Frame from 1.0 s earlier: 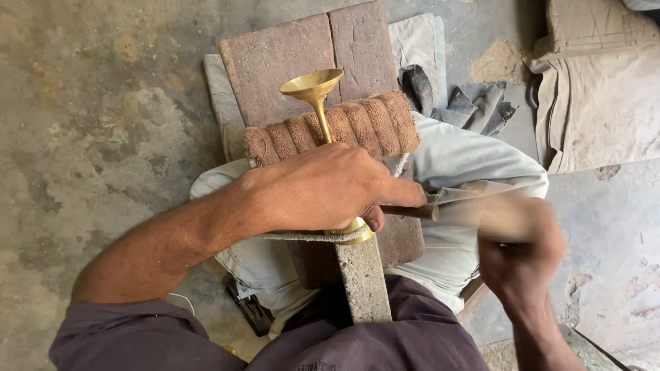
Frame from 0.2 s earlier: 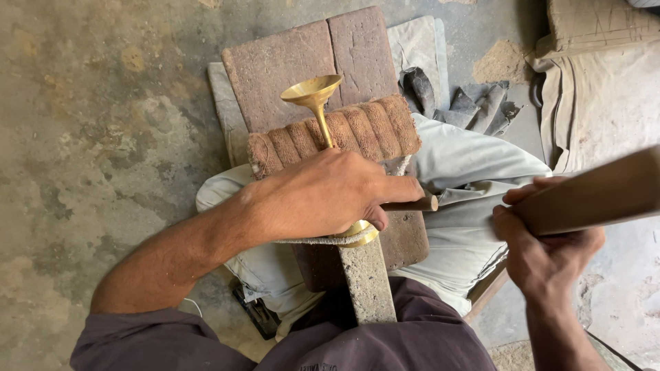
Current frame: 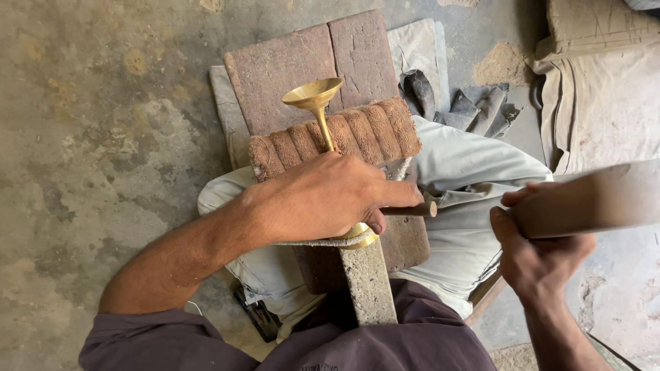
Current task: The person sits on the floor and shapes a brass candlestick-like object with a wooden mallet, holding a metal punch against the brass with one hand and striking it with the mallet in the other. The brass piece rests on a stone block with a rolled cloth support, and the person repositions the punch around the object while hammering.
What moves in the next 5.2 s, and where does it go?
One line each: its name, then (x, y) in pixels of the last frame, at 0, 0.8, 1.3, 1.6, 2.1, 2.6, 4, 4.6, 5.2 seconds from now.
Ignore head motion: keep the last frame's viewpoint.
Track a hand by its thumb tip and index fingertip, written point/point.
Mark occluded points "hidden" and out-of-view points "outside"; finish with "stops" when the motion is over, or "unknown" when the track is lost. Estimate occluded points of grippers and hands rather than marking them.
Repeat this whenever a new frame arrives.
flat wooden mallet: (583, 203) (517, 196) (518, 170) (519, 202) (407, 165) (415, 132) (497, 102) (585, 4) (474, 67)
small metal punch: (407, 209) (398, 203) (383, 193) (392, 200) (297, 224) (317, 227) (299, 204) (346, 172) (348, 169)
left hand: (375, 202)/(419, 203) (372, 201)/(401, 196) (379, 214)/(380, 190) (370, 200)/(395, 194) (319, 235)/(307, 219) (335, 235)/(321, 222) (331, 219)/(309, 199) (368, 194)/(346, 177) (368, 194)/(345, 180)
right hand: (502, 216)/(520, 192) (515, 202)/(521, 187) (521, 188)/(523, 153) (537, 217)/(534, 193) (389, 202)/(409, 175) (393, 171)/(410, 131) (545, 114)/(543, 98) (565, 90)/(575, 54) (534, 86)/(486, 56)

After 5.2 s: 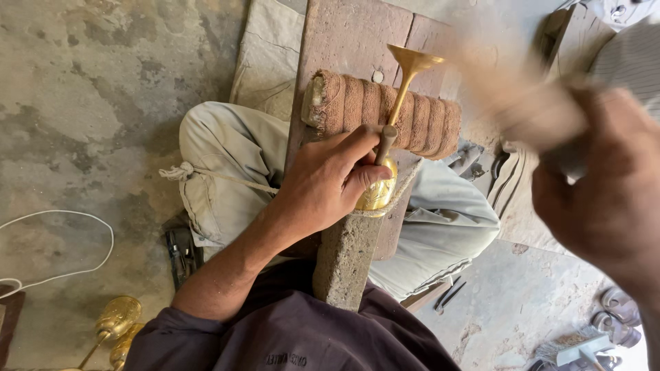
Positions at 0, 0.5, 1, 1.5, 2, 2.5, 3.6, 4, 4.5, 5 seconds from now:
flat wooden mallet: (531, 108) (543, 116) (506, 156) (521, 119) (460, 84) (480, 116) (509, 153) (519, 161) (520, 164) (523, 148)
small metal punch: (385, 146) (380, 152) (380, 159) (342, 145) (351, 147) (361, 154) hidden hidden (380, 161) (383, 162)
left hand: (392, 176)/(377, 156) (386, 181)/(377, 153) (383, 182)/(381, 159) (368, 163)/(354, 141) (373, 163)/(363, 152) (380, 164)/(367, 155) (386, 175)/(377, 167) (387, 178)/(375, 166) (394, 179)/(379, 168) (393, 179)/(387, 158)
right hand: (562, 143)/(551, 103) (570, 167)/(565, 115) (546, 176)/(541, 139) (574, 146)/(571, 86) (508, 78)/(467, 55) (526, 88)/(490, 44) (549, 173)/(537, 109) (554, 159)/(556, 121) (553, 163)/(555, 121) (552, 175)/(544, 139)

